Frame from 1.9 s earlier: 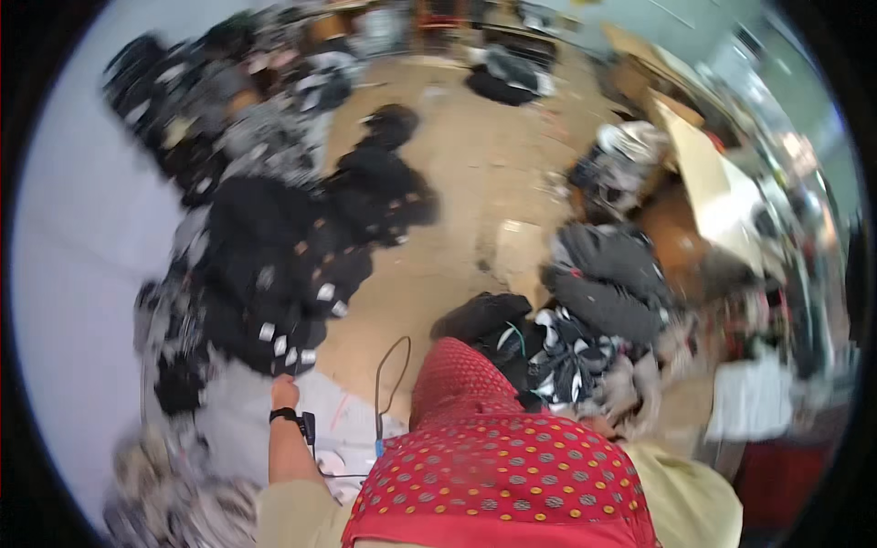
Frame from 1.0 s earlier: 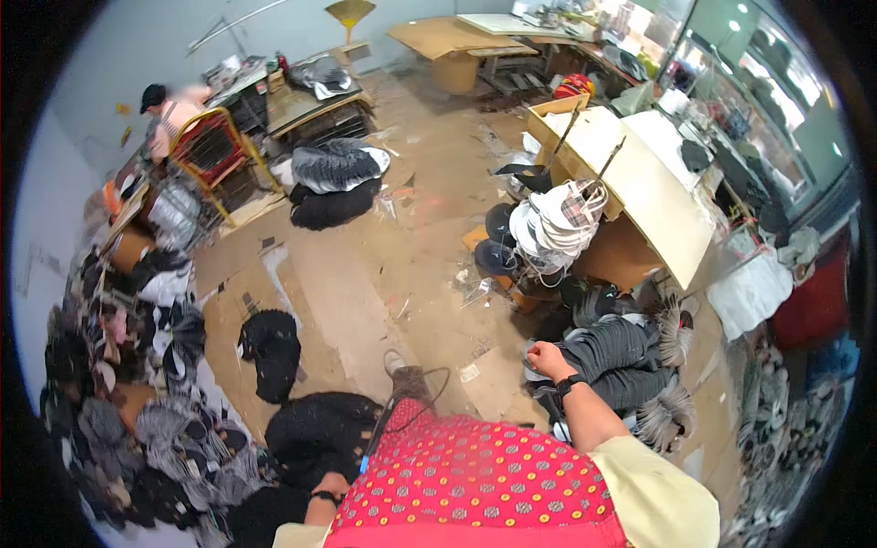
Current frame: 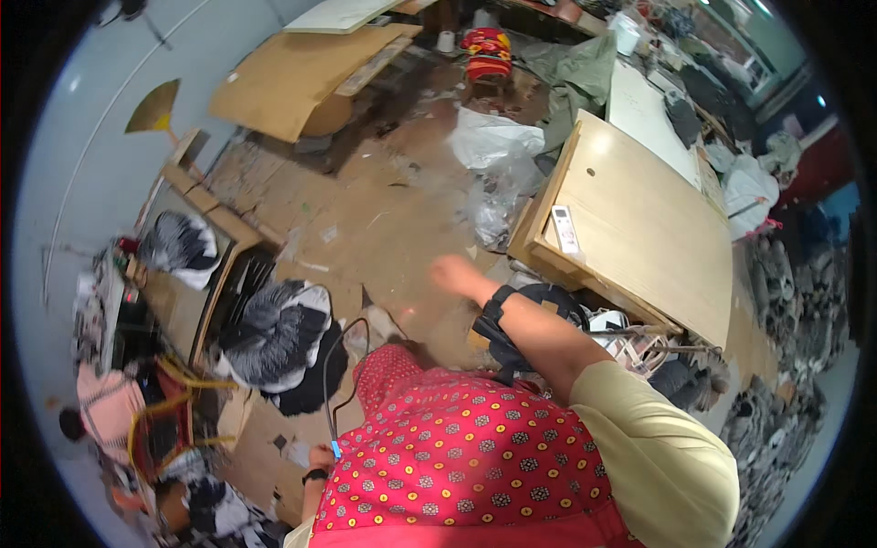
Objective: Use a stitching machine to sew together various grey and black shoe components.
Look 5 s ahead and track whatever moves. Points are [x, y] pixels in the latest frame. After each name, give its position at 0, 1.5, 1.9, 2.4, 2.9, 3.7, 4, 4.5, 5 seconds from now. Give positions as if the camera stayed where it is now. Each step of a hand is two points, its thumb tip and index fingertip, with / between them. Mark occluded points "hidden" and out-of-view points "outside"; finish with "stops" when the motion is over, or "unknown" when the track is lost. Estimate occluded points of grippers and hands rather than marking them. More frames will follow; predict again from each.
grey shoe upper with black tabs: hidden hidden [551, 178] [459, 99] [453, 83] [384, 315] [407, 463] outside outside
left hand: [330, 444]/[330, 446] [419, 141]/[417, 138] [415, 139]/[409, 139] [458, 110]/[465, 106] [452, 84]/[448, 84] [373, 274]/[377, 291] [394, 410]/[389, 426] outside outside
right hand: [432, 277]/[434, 276] [548, 149]/[548, 152] [539, 184]/[542, 186] [467, 103]/[469, 103] [455, 144]/[458, 151] [356, 304]/[358, 324] [324, 429]/[320, 427] outside outside

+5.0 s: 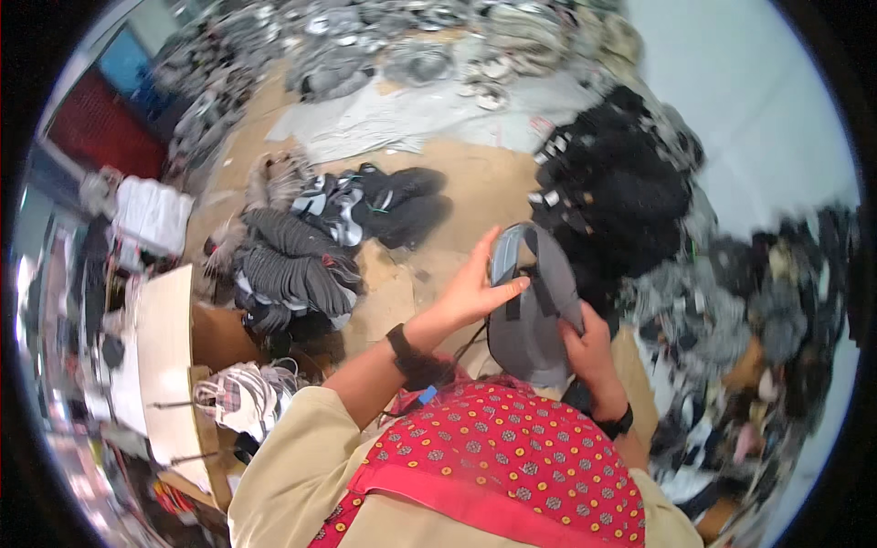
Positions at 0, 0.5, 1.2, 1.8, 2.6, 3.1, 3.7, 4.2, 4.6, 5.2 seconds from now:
grey shoe upper with black tabs: [532, 304] [481, 128] [417, 70] [393, 51] [270, 74] [215, 116] [168, 174] [117, 230] [107, 268] [95, 297]
left hand: [514, 273]/[494, 227] [435, 137]/[451, 120] outside [279, 27]/[273, 27] [209, 96]/[205, 104] [171, 137]/[166, 146] [114, 201]/[110, 208] [109, 241]/[108, 250] [115, 246]/[113, 254] [108, 280]/[109, 288]
right hand: [562, 321]/[562, 300] [522, 124]/[514, 115] [539, 102]/[541, 102] [400, 40]/[400, 39] [271, 66]/[272, 65] [212, 108]/[212, 108] [165, 167]/[165, 170] [113, 225]/[114, 228] [102, 265]/[104, 268] [89, 300]/[91, 304]

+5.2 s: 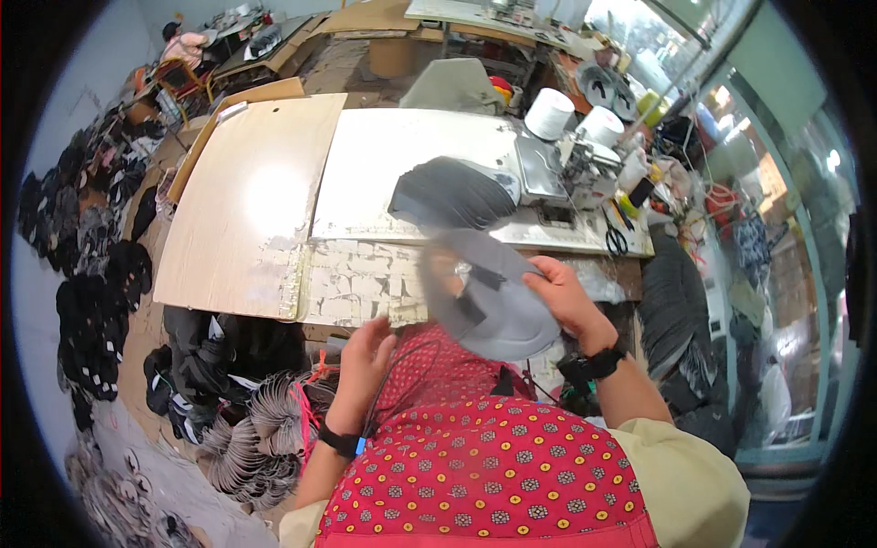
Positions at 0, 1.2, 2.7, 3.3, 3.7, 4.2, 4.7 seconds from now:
grey shoe upper with black tabs: [491, 293] [388, 222] hidden hidden hidden hidden hidden
stack of grey and black shoe uppers: [452, 196] [435, 198] [530, 261] [540, 257] [548, 261] [543, 249] [543, 249]
grey shoe upper with handwritten marks: hidden [477, 191] hidden [672, 276] [667, 269] stops
grey and black shoe upper: hidden hidden hidden hidden hidden [559, 236] [540, 203]
left hand: [393, 338]/[391, 316] [396, 233]/[392, 235] [453, 367]/[440, 378] [515, 206]/[516, 217] [547, 272]/[548, 240] [537, 155]/[535, 148] [492, 180]/[486, 193]
right hand: [526, 278]/[517, 270] [438, 233]/[439, 193] [567, 249]/[570, 237] [688, 292]/[700, 294] [557, 255]/[559, 226] [591, 247]/[592, 241] [564, 209]/[553, 199]

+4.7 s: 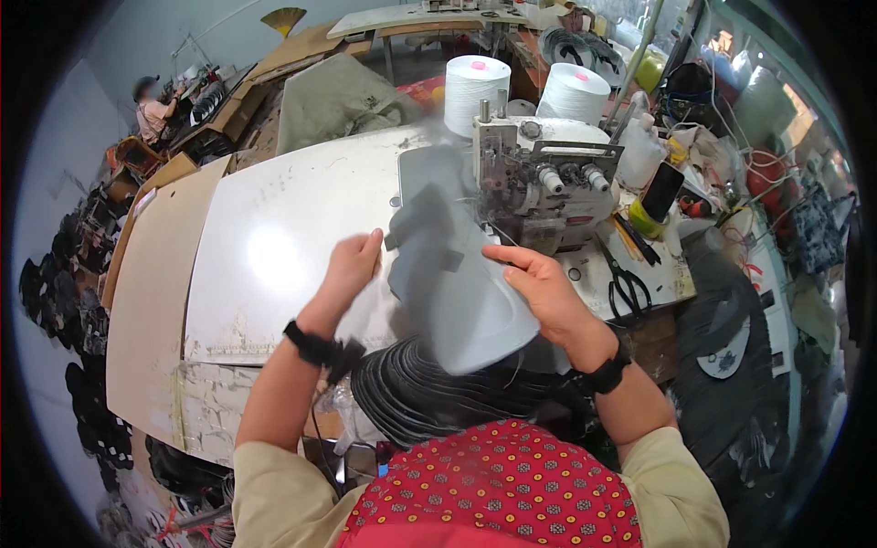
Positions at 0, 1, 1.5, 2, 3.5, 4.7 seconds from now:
grey and black shoe upper: [452, 274] [425, 204] [403, 231] [457, 216] [453, 229] [417, 230]
left hand: [380, 239]/[377, 261] [374, 194]/[378, 193] [395, 268]/[388, 292] [415, 300]/[456, 243] [393, 194]/[408, 188] [429, 292]/[428, 287]
right hand: [503, 275]/[483, 257] [492, 264]/[484, 248] [492, 266]/[487, 243] [490, 274]/[484, 260] [497, 301]/[485, 287] [502, 263]/[494, 243]

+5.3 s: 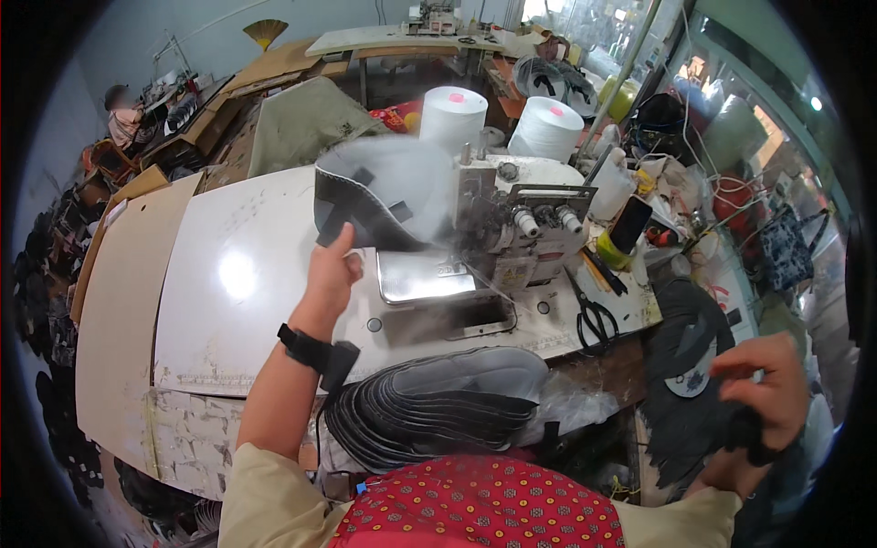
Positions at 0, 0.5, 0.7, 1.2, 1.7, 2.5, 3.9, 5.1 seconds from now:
grey and black shoe upper: [384, 195] [304, 303] stops
grey and black shoe upper: hidden hidden hidden [444, 397] [448, 384] [423, 252] [470, 210] [409, 243]
left hand: [353, 230]/[355, 243] [254, 279]/[243, 285] [349, 327]/[339, 315] [421, 399]/[419, 393] [408, 386]/[417, 375] [393, 231]/[377, 223] [395, 276]/[392, 248] [350, 230]/[348, 234]
right hand: [715, 389]/[716, 359] [472, 135]/[485, 145] [469, 136]/[475, 142] [481, 386]/[484, 368] [498, 385]/[500, 366] [462, 295]/[457, 286] [447, 308]/[448, 300] [456, 310]/[457, 294]

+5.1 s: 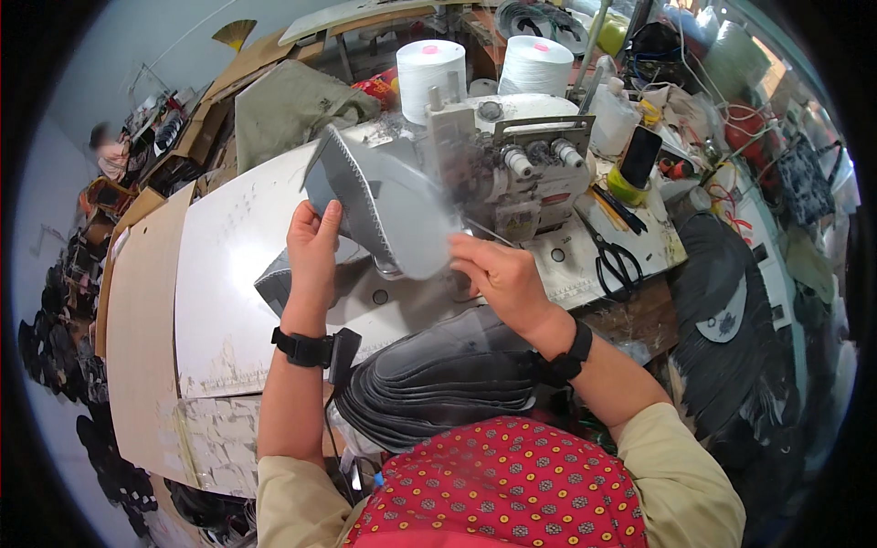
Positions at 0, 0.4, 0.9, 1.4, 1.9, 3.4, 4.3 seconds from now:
grey and black shoe upper: [381, 205] [365, 252] [364, 171] [278, 250] [265, 254] stops
grey and black shoe upper: hidden hidden [444, 348] [467, 276] [406, 215] [430, 147] [384, 200]
left hand: [336, 204]/[335, 209] [403, 292]/[406, 281] [342, 190]/[340, 209] [243, 251]/[227, 253] [377, 198]/[369, 200] [419, 240]/[389, 199] [337, 201]/[342, 202]
right hand: [459, 270]/[458, 252] [466, 266]/[463, 237] [495, 334]/[489, 304] [551, 274]/[546, 255] [462, 249]/[459, 244] [460, 248]/[463, 234] [461, 262]/[459, 245]

